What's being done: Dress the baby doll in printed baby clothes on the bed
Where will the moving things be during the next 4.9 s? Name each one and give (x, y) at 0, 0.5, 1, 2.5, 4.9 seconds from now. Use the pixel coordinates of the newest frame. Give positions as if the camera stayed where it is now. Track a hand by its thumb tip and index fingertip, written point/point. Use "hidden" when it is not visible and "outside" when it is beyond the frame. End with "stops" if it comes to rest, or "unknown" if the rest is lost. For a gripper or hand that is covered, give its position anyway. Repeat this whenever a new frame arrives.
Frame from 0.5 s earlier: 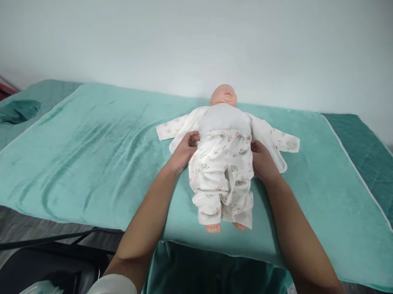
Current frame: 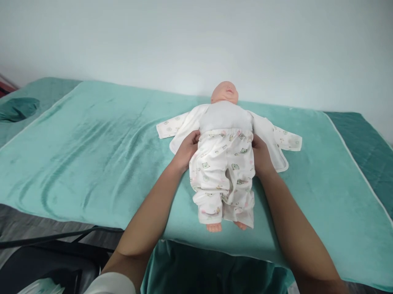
white printed baby pants: (222, 171) (222, 171) (223, 173) (223, 166) (225, 156)
left hand: (209, 143)/(209, 136) (208, 140)/(207, 140) (205, 136)/(207, 133) (208, 111)/(201, 116) (209, 136)/(203, 131)
right hand: (236, 142)/(239, 141) (240, 141)/(244, 142) (249, 137)/(250, 137) (233, 117)/(239, 122) unknown

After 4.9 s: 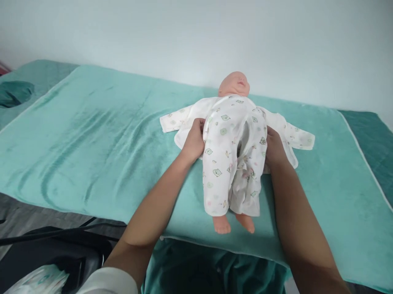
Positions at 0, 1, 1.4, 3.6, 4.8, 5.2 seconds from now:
left hand: (217, 131)/(211, 125) (217, 136)/(216, 128) (217, 132)/(217, 127) (215, 123)/(217, 129) (210, 123)/(213, 121) (205, 122)/(209, 119)

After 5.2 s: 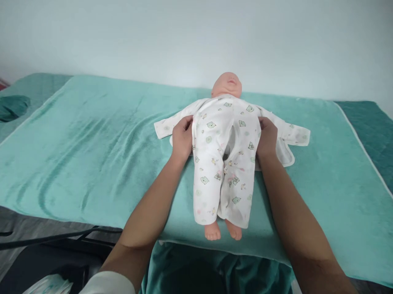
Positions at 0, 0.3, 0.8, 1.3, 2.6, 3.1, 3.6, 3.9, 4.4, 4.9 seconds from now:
white printed baby pants: (225, 159) (224, 159) (221, 159) (223, 158) (224, 151) (226, 158) (224, 163) (224, 163) (226, 164) (222, 180)
left hand: (197, 123)/(201, 120) (197, 112)/(200, 110) (204, 116)/(202, 115) (202, 104)/(202, 106) (214, 158)/(213, 150) (201, 158)/(198, 164) (190, 170)/(195, 174) (190, 191)/(194, 188) (201, 218)/(206, 217) (188, 235)/(192, 239)
right hand: (249, 124)/(249, 124) (252, 118)/(252, 116) (238, 118)/(242, 118) (241, 105)/(244, 107) (228, 162)/(226, 151) (234, 171)/(229, 158) (250, 188)/(242, 187) (254, 206)/(253, 201) (220, 219)/(218, 216) (218, 247)/(214, 249)

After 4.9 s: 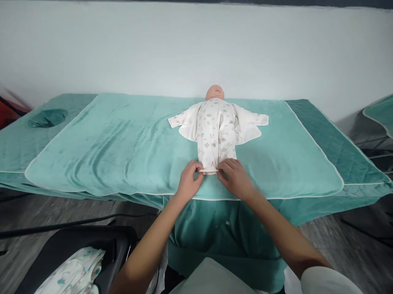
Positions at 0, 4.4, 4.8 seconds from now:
left hand: (201, 172)/(203, 171) (199, 150)/(203, 147) (205, 146)/(208, 143)
right hand: (219, 171)/(217, 172) (241, 141)/(237, 136) (238, 143)/(237, 146)

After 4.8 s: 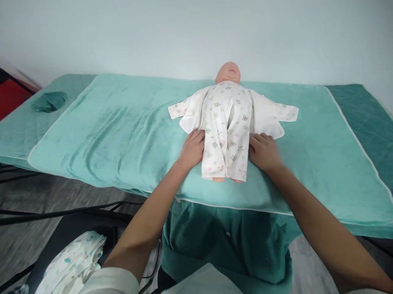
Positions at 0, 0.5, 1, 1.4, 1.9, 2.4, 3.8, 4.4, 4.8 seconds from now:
white printed baby shirt: (262, 113) (262, 113) (262, 113) (262, 113) (260, 114) (235, 103) (224, 88) (224, 89) (226, 98)
left hand: (209, 144)/(213, 141) (198, 141)/(206, 137) (197, 141)/(204, 138) (194, 136)/(199, 134) (187, 124)/(181, 123) (186, 125)/(185, 128) (203, 85)/(198, 87) (212, 73)/(212, 73) (225, 83)/(227, 84)
right hand: (252, 145)/(249, 148) (240, 165)/(234, 160) (222, 177)/(217, 177) (224, 184)/(217, 182) (274, 130)/(279, 130) (236, 130)/(240, 130) (234, 85)/(235, 92) (232, 77)/(232, 85) (231, 83)/(232, 89)

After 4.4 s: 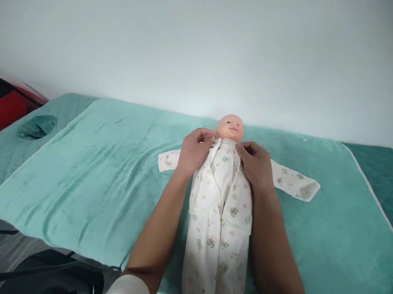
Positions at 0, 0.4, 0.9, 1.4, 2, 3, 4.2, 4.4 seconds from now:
white printed baby shirt: (223, 183) (227, 186) (228, 186) (226, 187) (227, 187) (225, 190) stops
left hand: (213, 138)/(214, 135) (227, 148)/(231, 149) (231, 145)/(235, 148) (230, 146)/(230, 145) (225, 151)/(232, 146) (225, 167)/(227, 166) (226, 168)/(229, 172) (226, 168)/(229, 174)
right hand: (237, 146)/(237, 151) (235, 151)/(236, 154) (236, 146)/(235, 147) (228, 153)/(231, 149) (227, 158)/(234, 151) (231, 174)/(236, 165) (227, 177)/(231, 168) (226, 178)/(230, 169)

